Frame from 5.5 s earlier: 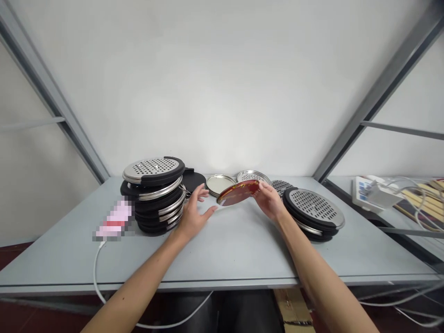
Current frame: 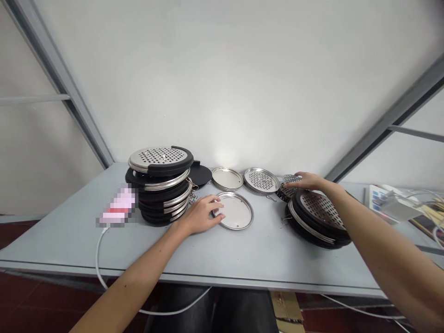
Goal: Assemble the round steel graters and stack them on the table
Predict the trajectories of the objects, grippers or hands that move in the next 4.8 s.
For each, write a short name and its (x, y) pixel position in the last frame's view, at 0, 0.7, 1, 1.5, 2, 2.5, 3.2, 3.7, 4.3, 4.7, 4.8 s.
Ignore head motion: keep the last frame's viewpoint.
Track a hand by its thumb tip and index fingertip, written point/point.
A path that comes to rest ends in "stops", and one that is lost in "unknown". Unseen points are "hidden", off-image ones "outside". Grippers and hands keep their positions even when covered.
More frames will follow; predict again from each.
small perforated steel insert disc: (291, 182) (246, 182) (240, 195) (232, 205) (230, 209) stops
left hand: (223, 216)/(225, 210) (219, 213)/(223, 202) (219, 211)/(223, 199) (221, 208)/(222, 199) (219, 212)/(220, 199) (219, 214)/(219, 205) stops
right hand: (284, 181)/(293, 174) (240, 200)/(249, 165) (234, 210)/(241, 178) (228, 223)/(232, 187) (231, 227)/(229, 195) (231, 228)/(227, 198) (233, 217)/(231, 192) (245, 203)/(241, 201) (245, 203)/(242, 205) (244, 206)/(243, 210) (244, 205)/(243, 209)

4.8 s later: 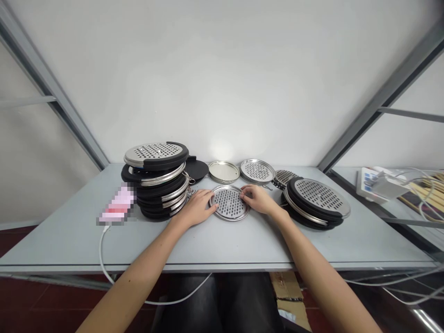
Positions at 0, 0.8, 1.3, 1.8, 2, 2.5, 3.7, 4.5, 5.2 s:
left hand: (217, 204)/(217, 196) (219, 207)/(217, 193) (223, 216)/(218, 192) (224, 217)/(218, 195) (224, 217)/(218, 195) (224, 218)/(219, 196) (225, 217)/(218, 195) (222, 214)/(218, 194) (222, 214)/(218, 195)
right hand: (242, 196)/(240, 199) (241, 193)/(239, 194) (233, 217)/(229, 187) (236, 220)/(229, 190) (238, 219)/(230, 189) (237, 218)/(230, 187) (236, 219)/(229, 187) (248, 176)/(244, 170) (259, 167)/(256, 166)

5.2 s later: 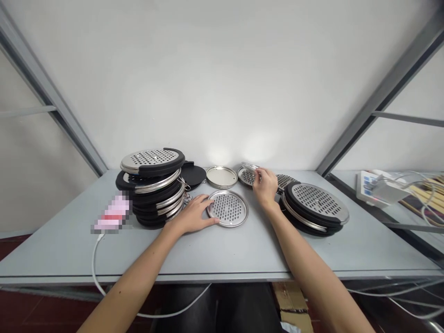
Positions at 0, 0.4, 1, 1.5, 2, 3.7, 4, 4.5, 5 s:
round perforated steel lid: (253, 168) (249, 164) (228, 187) (225, 191) (225, 195) (229, 207) stops
left hand: (219, 221)/(215, 201) (218, 218)/(213, 191) (217, 209)/(207, 177) (218, 211)/(205, 178) (219, 213)/(206, 182) (221, 228)/(218, 199) (222, 229)/(218, 201) (222, 229)/(219, 199) (220, 229)/(218, 196)
right hand: (256, 172)/(253, 172) (267, 167)/(262, 167) (248, 176)/(245, 179) (242, 182)/(238, 178) (238, 185)/(236, 181) (241, 197)/(238, 198) stops

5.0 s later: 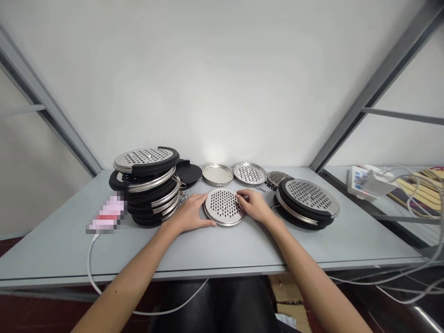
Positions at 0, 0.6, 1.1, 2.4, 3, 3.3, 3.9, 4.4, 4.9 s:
round steel tray with red underside: hidden hidden (222, 198) (223, 189) (220, 191) (220, 186) (226, 184) (224, 194) (223, 195)
round perforated steel lid: (225, 205) (225, 206) (222, 192) (223, 184) (220, 185) (221, 186) (223, 188) stops
left hand: (216, 226)/(214, 194) (217, 225)/(216, 196) (209, 198)/(211, 190) (209, 197)/(206, 181) (207, 195)/(209, 186) (204, 189)/(203, 181) (209, 197)/(205, 178) (206, 196)/(212, 184) (208, 199)/(214, 189)
right hand: (237, 195)/(234, 196) (231, 198)/(228, 194) (234, 200)/(231, 188) (239, 192)/(238, 184) (235, 195)/(236, 180) (235, 192)/(230, 187) (244, 186)/(241, 178) (235, 198)/(233, 190) (235, 197)/(230, 189)

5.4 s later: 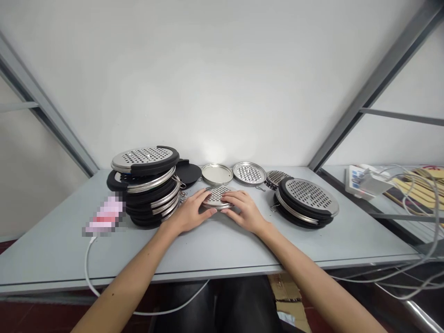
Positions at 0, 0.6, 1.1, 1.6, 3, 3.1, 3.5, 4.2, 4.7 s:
round perforated steel lid: (219, 196) (220, 201) (223, 204) stops
black round holder with raised rim: (188, 171) (188, 171) (188, 171) (188, 171) (188, 171) (188, 171) (188, 171) (193, 159) (232, 173)
left hand: (212, 208)/(213, 192) (218, 220)/(215, 196) (217, 215)/(213, 195) (216, 215)/(212, 194) (216, 217)/(210, 193) (217, 222)/(211, 193) (213, 212)/(214, 200) (216, 224)/(215, 198) (211, 199)/(199, 175)
right hand: (222, 211)/(220, 200) (223, 221)/(220, 209) (229, 201)/(227, 192) (228, 202)/(226, 195) (230, 195)/(226, 189) (226, 192)/(221, 186) (200, 180)/(193, 171) (210, 164)/(202, 161) (253, 181)/(247, 178)

